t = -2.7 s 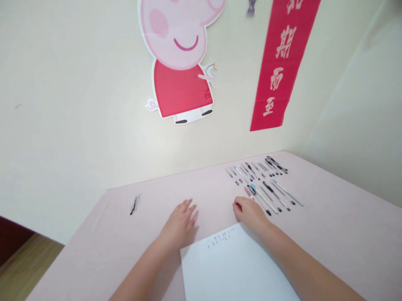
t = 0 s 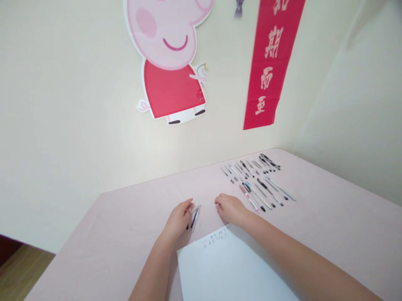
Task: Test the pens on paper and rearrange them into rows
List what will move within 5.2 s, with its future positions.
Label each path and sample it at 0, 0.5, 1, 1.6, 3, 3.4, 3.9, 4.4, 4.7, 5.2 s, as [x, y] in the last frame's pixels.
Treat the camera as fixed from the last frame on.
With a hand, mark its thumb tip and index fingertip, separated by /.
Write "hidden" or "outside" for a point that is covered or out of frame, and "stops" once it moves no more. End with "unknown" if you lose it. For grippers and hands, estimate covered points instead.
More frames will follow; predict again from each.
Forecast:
translucent pen (barrel): [198, 216] [198, 216] [198, 218] [198, 207] [196, 206] stops
left hand: [190, 209]/[193, 200] [188, 211]/[191, 207] [191, 209]/[192, 209] [199, 214]/[200, 212] [190, 206]/[187, 206] [191, 207]/[189, 207] [189, 206]/[188, 206] [191, 207]/[188, 206] [194, 210]/[193, 208] [193, 210]/[194, 206]
right hand: [219, 206]/[216, 207] [203, 208]/[198, 209] [206, 205]/[200, 206] [205, 203]/[199, 202] [202, 196]/[204, 198] [200, 197]/[202, 199] [199, 198]/[200, 200] [198, 204]/[201, 203] [197, 204]/[200, 204] [194, 204]/[194, 202]

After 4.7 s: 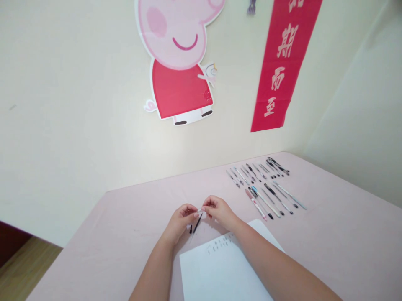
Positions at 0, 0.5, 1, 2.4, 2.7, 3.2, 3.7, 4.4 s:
black ink refill: [197, 223] [197, 223] [197, 223] [197, 223] [197, 223] [196, 224] [198, 222] [203, 205]
small black pen tip piece: [191, 229] [191, 229] [191, 229] [196, 206] hidden hidden hidden [186, 208]
left hand: [199, 214]/[197, 212] [198, 215]/[198, 210] [190, 207]/[189, 203] [196, 212]/[196, 208] [198, 213]/[199, 210] [193, 207]/[192, 203] [191, 207]/[190, 203] [190, 209]/[194, 206]
right hand: [202, 208]/[205, 208] [199, 208]/[199, 206] [194, 223]/[192, 226] [204, 207]/[200, 206] [200, 208]/[200, 207] [204, 216]/[201, 217] [208, 223]/[207, 223] [215, 205]/[213, 208]

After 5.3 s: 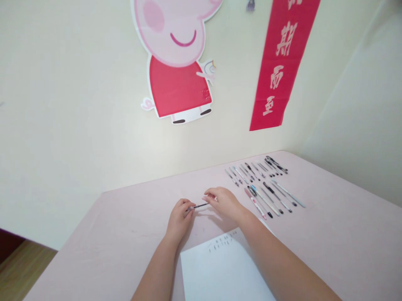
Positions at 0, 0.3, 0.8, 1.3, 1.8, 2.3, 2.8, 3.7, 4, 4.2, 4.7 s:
translucent pen (barrel): [200, 211] [200, 211] [200, 211] [200, 211] [200, 211] [200, 211] [212, 198] [211, 195] [202, 201] [200, 202] [199, 203]
black ink refill: [200, 206] [199, 202] [198, 201] [198, 200] [199, 200] [197, 200] [195, 199] [196, 201] [197, 204] hidden hidden
left hand: [192, 210]/[197, 207] [191, 209]/[195, 206] [190, 209]/[194, 205] [189, 209]/[194, 205] [192, 209]/[195, 206] [190, 209]/[193, 205] [187, 207]/[190, 204] [188, 209]/[192, 205] [191, 210]/[195, 206] stops
right hand: [206, 197]/[205, 198] [221, 203]/[219, 204] [218, 204]/[213, 204] [211, 192]/[209, 192] [208, 196]/[205, 196] [208, 204]/[204, 202] [216, 196]/[215, 197] [214, 195]/[212, 194] [211, 199]/[206, 198] [210, 200]/[206, 198] [206, 198]/[208, 204]

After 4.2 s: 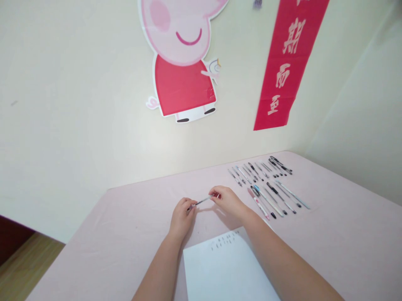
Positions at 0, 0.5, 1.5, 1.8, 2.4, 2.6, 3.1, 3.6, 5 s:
left hand: [194, 208]/[198, 204] [194, 207]/[199, 205] [196, 208]/[201, 205] [196, 208]/[201, 206] [197, 207]/[201, 205] [196, 207]/[201, 205] [196, 207]/[199, 203] [203, 211]/[207, 210] [196, 206]/[205, 211]
right hand: [213, 199]/[209, 197] [209, 197]/[211, 202] [209, 195]/[214, 206] [209, 195]/[215, 206] [210, 196]/[214, 204] [211, 195]/[216, 205] [212, 190]/[211, 196] [209, 205]/[200, 197] [204, 205]/[198, 201]

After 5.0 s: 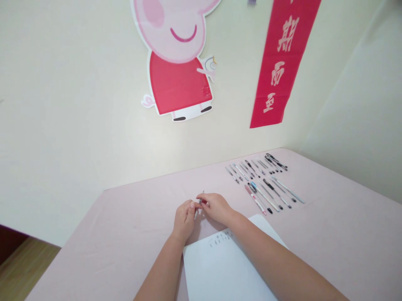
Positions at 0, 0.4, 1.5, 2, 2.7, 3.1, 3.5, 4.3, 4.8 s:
translucent pen (barrel): [201, 201] [205, 204] [250, 215] [255, 220] [254, 220] [255, 220] [256, 219] [221, 215] [222, 214]
left hand: [194, 204]/[203, 209] [199, 204]/[209, 205] [213, 232]/[214, 234] [215, 235]/[213, 234] [215, 235]/[213, 234] [215, 234]/[213, 234] [215, 235]/[213, 234] [213, 219]/[217, 207] [224, 225]/[224, 215]
right hand: [202, 203]/[196, 199] [211, 198]/[205, 197] [239, 222]/[240, 223] [245, 226]/[244, 228] [245, 228]/[244, 229] [246, 229]/[244, 230] [244, 225]/[244, 227] [223, 209]/[214, 202] [223, 210]/[215, 201]

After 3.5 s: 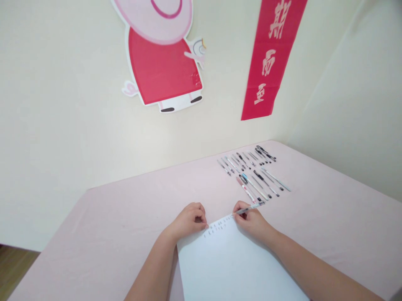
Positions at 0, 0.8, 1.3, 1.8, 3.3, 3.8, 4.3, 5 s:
translucent pen (barrel): [247, 209] [213, 208] [217, 206] [214, 206] [240, 189] stops
left hand: [208, 228]/[205, 227] [204, 212]/[209, 200] [216, 218]/[216, 208] [214, 221]/[215, 208] [212, 216]/[214, 210] stops
right hand: [235, 216]/[235, 218] [215, 202]/[206, 195] [215, 203]/[207, 194] [211, 198]/[207, 193] [239, 190]/[239, 184] [242, 194]/[239, 182] [240, 191]/[239, 184] [220, 204]/[221, 205]

